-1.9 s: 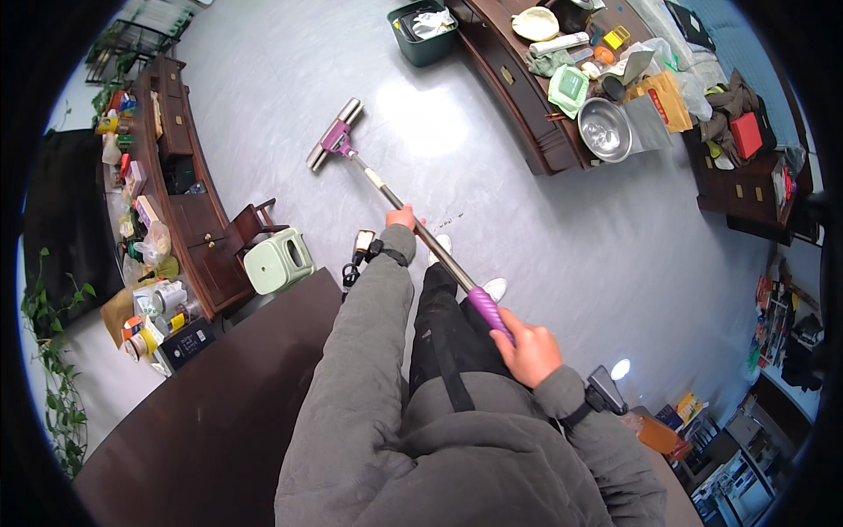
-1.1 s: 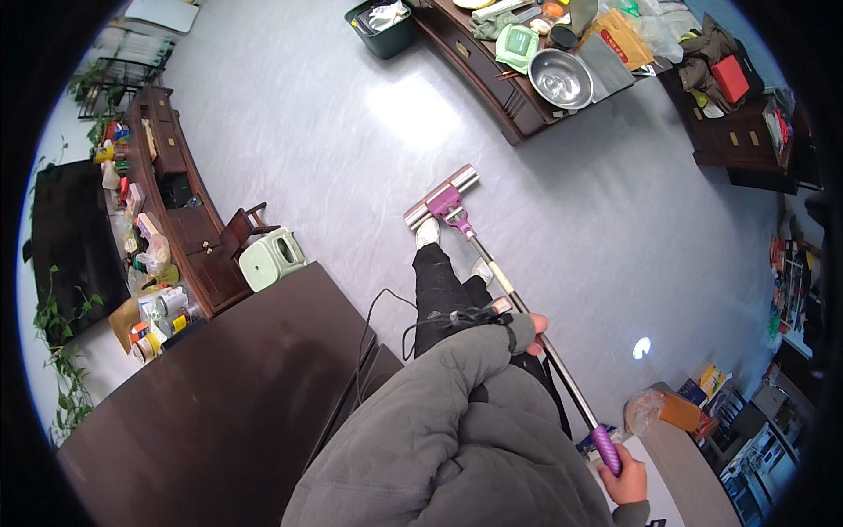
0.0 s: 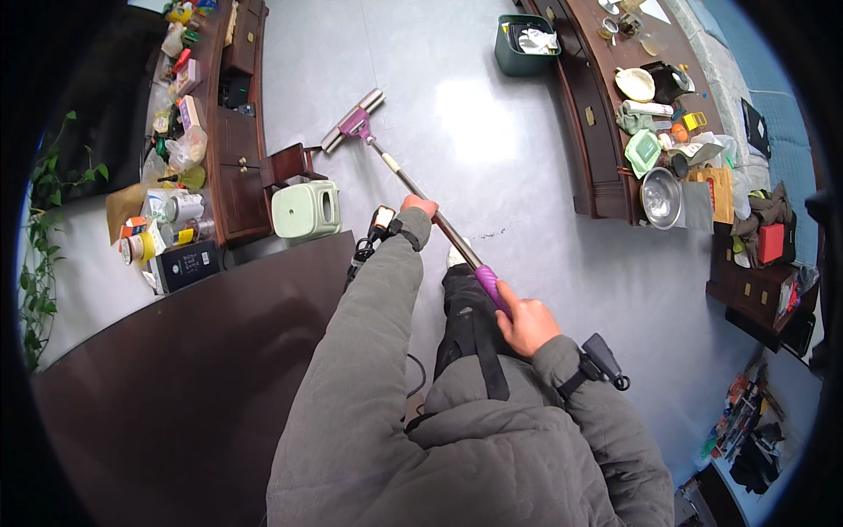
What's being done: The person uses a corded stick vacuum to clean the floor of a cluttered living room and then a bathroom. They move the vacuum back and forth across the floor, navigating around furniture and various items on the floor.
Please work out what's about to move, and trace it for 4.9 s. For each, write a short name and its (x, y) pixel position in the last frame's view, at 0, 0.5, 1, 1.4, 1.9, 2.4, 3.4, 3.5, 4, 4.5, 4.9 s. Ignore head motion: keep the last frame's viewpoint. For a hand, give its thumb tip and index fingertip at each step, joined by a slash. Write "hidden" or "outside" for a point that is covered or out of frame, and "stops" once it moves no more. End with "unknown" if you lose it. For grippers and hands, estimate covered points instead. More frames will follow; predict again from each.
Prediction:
purple sponge mop with steel handle: (406, 179) (462, 246) (537, 324) (514, 298) (409, 197) (416, 179) (509, 241) (490, 243) (441, 266) (463, 276) (469, 275)
left hand: (431, 206)/(427, 212) (513, 300)/(502, 303) (564, 345)/(556, 355) (534, 308)/(528, 309) (436, 188)/(433, 190) (459, 176)/(473, 183) (541, 245)/(543, 246) (523, 247)/(524, 248) (470, 262)/(469, 267) (487, 276)/(482, 275) (493, 278)/(488, 277)
right hand: (500, 315)/(500, 283) (572, 412)/(576, 380) (621, 482)/(635, 465) (620, 463)/(634, 448) (610, 260)/(612, 236) (635, 211)/(621, 176) (702, 356)/(715, 340) (679, 364)/(694, 351) (586, 424)/(583, 399) (596, 405)/(596, 384) (604, 400)/(606, 381)

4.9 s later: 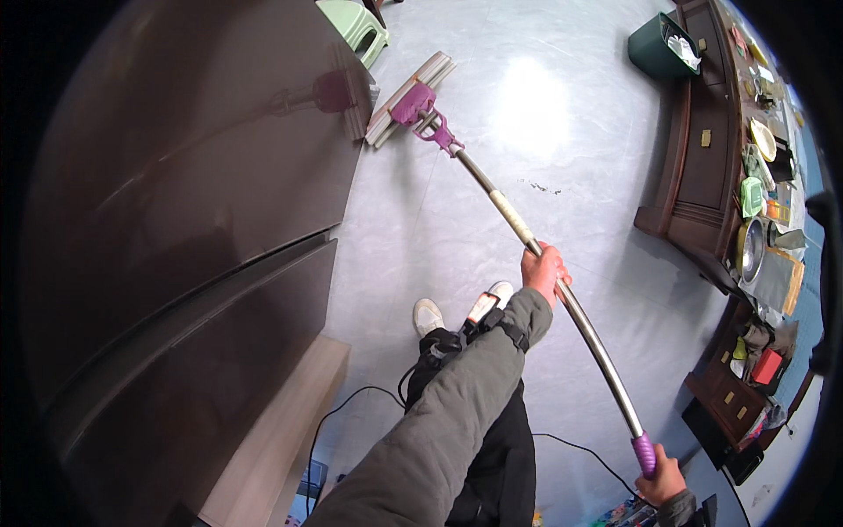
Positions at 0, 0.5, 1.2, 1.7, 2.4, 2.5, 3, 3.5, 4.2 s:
purple sponge mop with steel handle: (522, 231) (523, 227) (518, 235) (514, 248) (508, 260) (497, 268) (476, 298) (467, 329) (498, 341)
left hand: (556, 251)/(548, 247) (558, 249)/(548, 245) (553, 258)/(543, 255) (546, 273)/(535, 270) (536, 281)/(524, 281) (528, 287)/(516, 286) (513, 319)/(502, 315) (501, 344)/(491, 345) (536, 342)/(526, 345)
right hand: (641, 480)/(650, 454) (639, 481)/(649, 455) (624, 479)/(633, 456) (608, 484)/(619, 455) (576, 504)/(594, 472) (561, 514)/(581, 482) (541, 516)/(560, 489) outside/(576, 504) outside/(624, 499)

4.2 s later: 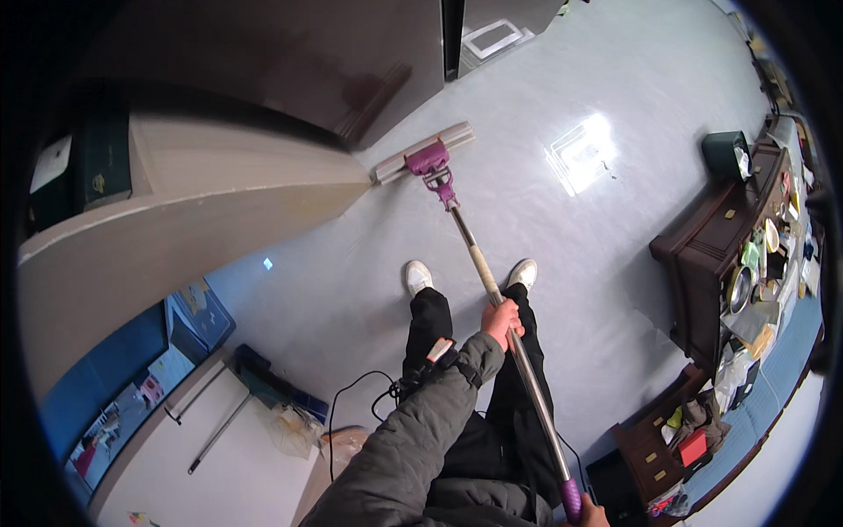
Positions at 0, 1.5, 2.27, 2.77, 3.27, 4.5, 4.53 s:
purple sponge mop with steel handle: (487, 279) (563, 254) (611, 140) (556, 356) (602, 234) (557, 334) (570, 323)
left hand: (516, 302)/(505, 303) (570, 289)/(564, 296) (605, 170)/(594, 172) (580, 385)/(569, 384) (595, 269)/(595, 277) (568, 365)/(566, 367) (578, 346)/(576, 348)
right hand: (562, 523)/(578, 494) (565, 490)/(571, 475) (609, 368)/(614, 369) outside (567, 462)/(570, 460) outside outside

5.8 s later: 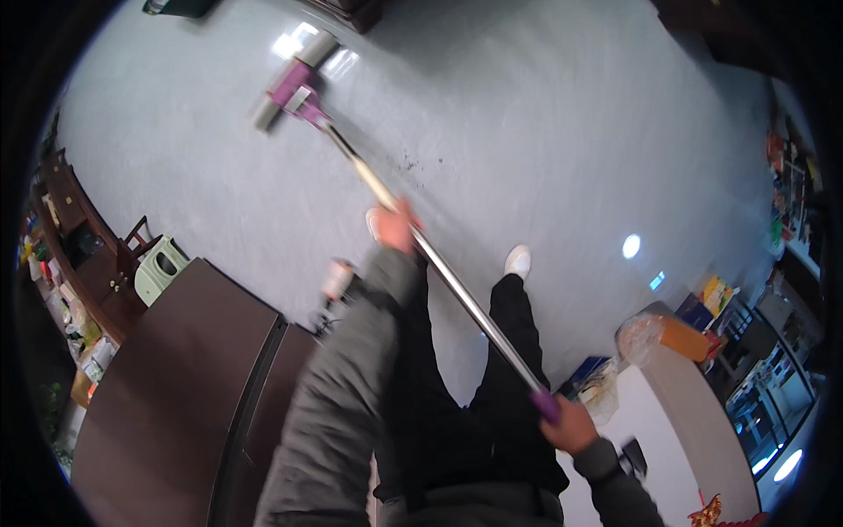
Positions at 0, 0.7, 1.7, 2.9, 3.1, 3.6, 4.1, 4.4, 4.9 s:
purple sponge mop with steel handle: (382, 194) (548, 299) (315, 246) (507, 309) (413, 294) (372, 409) (669, 449) hidden (712, 358)
left hand: (405, 199)/(404, 208) (578, 333)/(570, 340) (335, 229)/(338, 232) (576, 344)/(578, 348) (493, 309)/(482, 303) (376, 334)/(381, 329) (524, 350)/(521, 340) (564, 324)/(553, 323) (592, 267)/(592, 263)
right hand: (544, 422)/(553, 410) (633, 437)/(638, 427) (466, 368)/(466, 359) (643, 415)/(645, 411) (590, 401)/(596, 382) (586, 427)/(581, 392) (767, 452)/(771, 433) unknown

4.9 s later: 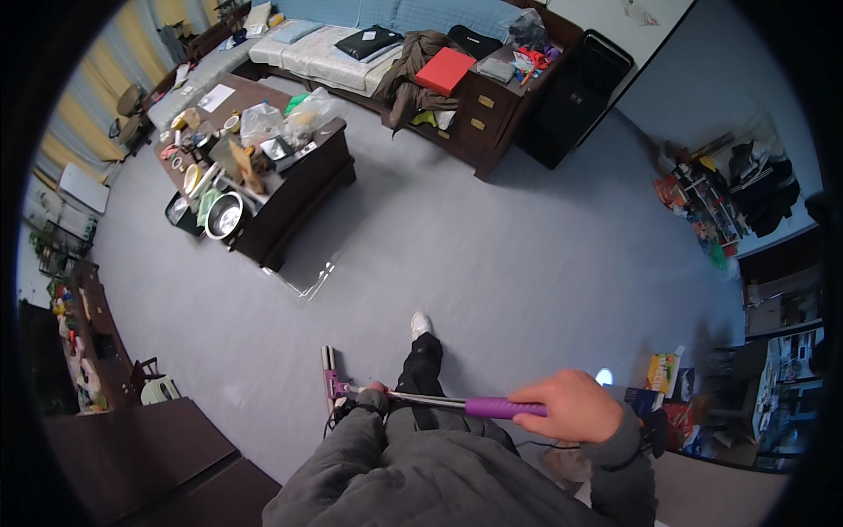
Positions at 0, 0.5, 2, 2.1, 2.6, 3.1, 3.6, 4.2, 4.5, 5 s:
purple sponge mop with steel handle: (395, 394) (434, 238) (390, 91) (378, 84) (332, 53) (300, 48) (266, 44) (274, 50) (282, 48) (275, 44)
left hand: (376, 383)/(380, 382) (455, 270)/(454, 268) (411, 108)/(414, 110) (399, 100)/(402, 103) (362, 69)/(362, 73) (325, 63)/(325, 62) (292, 51)/(294, 50) (299, 45)/(298, 51) (308, 50)/(307, 58) (299, 54)/(301, 52)
right hand: (519, 421)/(520, 403) (629, 265)/(627, 257) (492, 58)/(492, 64) (473, 47)/(473, 53) (396, 12)/(398, 17) (348, 12)/(350, 19) (300, 1)/(304, 7) (315, 0)/(320, 5) (325, 3)/(327, 10) (310, 8)/(313, 16)

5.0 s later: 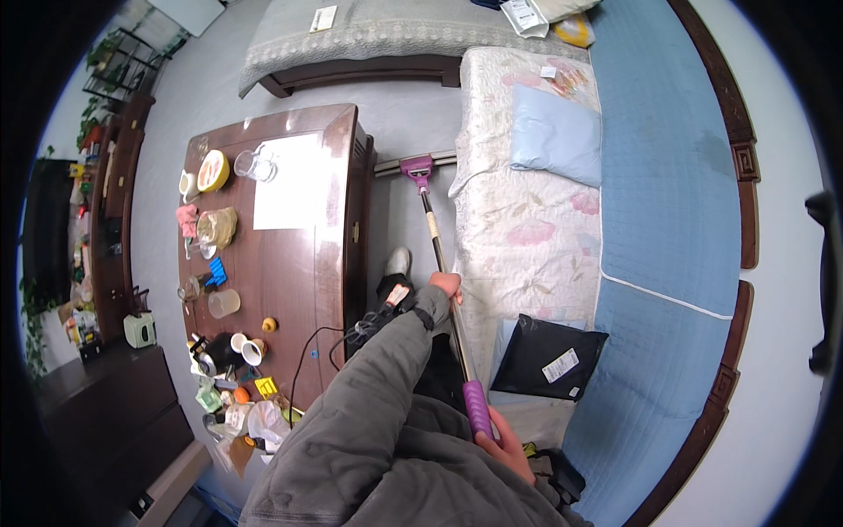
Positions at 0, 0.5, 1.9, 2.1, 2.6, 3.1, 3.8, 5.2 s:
purple sponge mop with steel handle: (435, 235) (419, 194) (430, 143) (426, 146) (419, 167) (421, 158) (422, 160) (425, 237)
left hand: (456, 281)/(458, 292) (447, 236)/(446, 248) (455, 204)/(455, 220) (446, 209)/(445, 223) (436, 231)/(432, 239) (434, 223)/(427, 226) (435, 223)/(425, 218) (430, 288)/(418, 281)
right hand: (479, 434)/(483, 407) (448, 388)/(454, 360) (472, 320)/(467, 314) (449, 333)/(446, 327) (422, 368)/(447, 352) (422, 354)/(451, 333) (423, 355)/(449, 335) (419, 434)/(438, 416)

